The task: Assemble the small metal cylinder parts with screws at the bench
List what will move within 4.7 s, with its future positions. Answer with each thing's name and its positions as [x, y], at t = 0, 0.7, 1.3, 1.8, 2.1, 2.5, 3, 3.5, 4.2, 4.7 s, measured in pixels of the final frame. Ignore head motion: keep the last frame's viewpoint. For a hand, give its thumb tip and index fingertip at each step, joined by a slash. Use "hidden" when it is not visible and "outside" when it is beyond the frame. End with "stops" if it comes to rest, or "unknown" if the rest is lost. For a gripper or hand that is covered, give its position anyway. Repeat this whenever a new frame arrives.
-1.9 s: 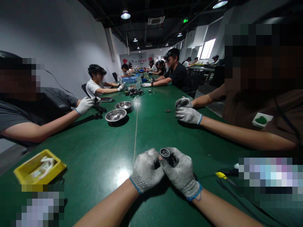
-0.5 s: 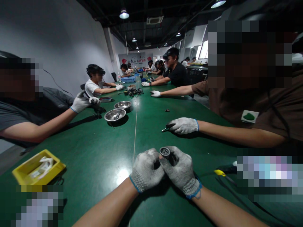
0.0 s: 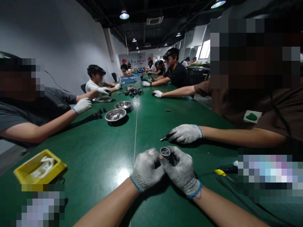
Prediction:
metal cylinder part with shaft: [166, 153] [166, 152] [167, 152] [167, 152] [167, 152] [167, 152] [167, 151] [162, 148] [113, 127] [103, 132]
left hand: [163, 161]/[160, 165] [162, 160]/[161, 165] [162, 161]/[161, 165] [162, 161]/[160, 165] [162, 160]/[160, 164] [162, 159]/[159, 164] [161, 156]/[162, 159] [156, 154]/[159, 154] [119, 128]/[120, 133] [103, 136]/[101, 136]
right hand: [161, 154]/[162, 153] [161, 154]/[162, 152] [161, 154]/[162, 150] [161, 154]/[162, 150] [161, 154]/[162, 150] [161, 154]/[162, 150] [160, 154]/[161, 151] [158, 154]/[160, 144] [167, 147]/[167, 138] [170, 142]/[175, 133]

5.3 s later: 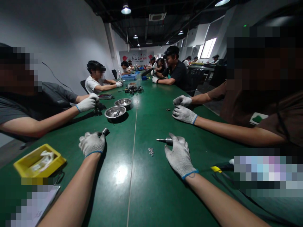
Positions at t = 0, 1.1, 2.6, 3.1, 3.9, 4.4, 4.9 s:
metal cylinder part with shaft: [168, 141] [170, 145] [163, 145] [163, 145] [162, 145] [164, 144] [166, 145]
left hand: [104, 134]/[100, 136] [131, 137]/[132, 132] [146, 149]/[147, 150] stops
right hand: [167, 145]/[169, 134] [165, 141]/[166, 134] [157, 147]/[156, 137] [157, 147]/[157, 137] [157, 147]/[157, 136] [157, 147]/[154, 137] [158, 147]/[154, 139]

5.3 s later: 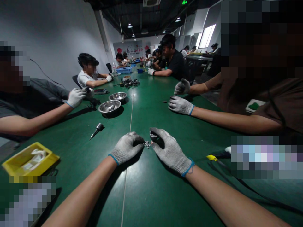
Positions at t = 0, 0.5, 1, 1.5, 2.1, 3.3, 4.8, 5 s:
metal cylinder part with shaft: [155, 137] [155, 137] [155, 137] [155, 137] [156, 137] [155, 138] [164, 138] [162, 136]
right hand: [153, 142]/[149, 130] [161, 145]/[148, 131] [159, 145]/[148, 131] [159, 146]/[149, 131] [159, 146]/[149, 131] [152, 142]/[149, 131] [156, 138]/[160, 133] [154, 137]/[157, 136]

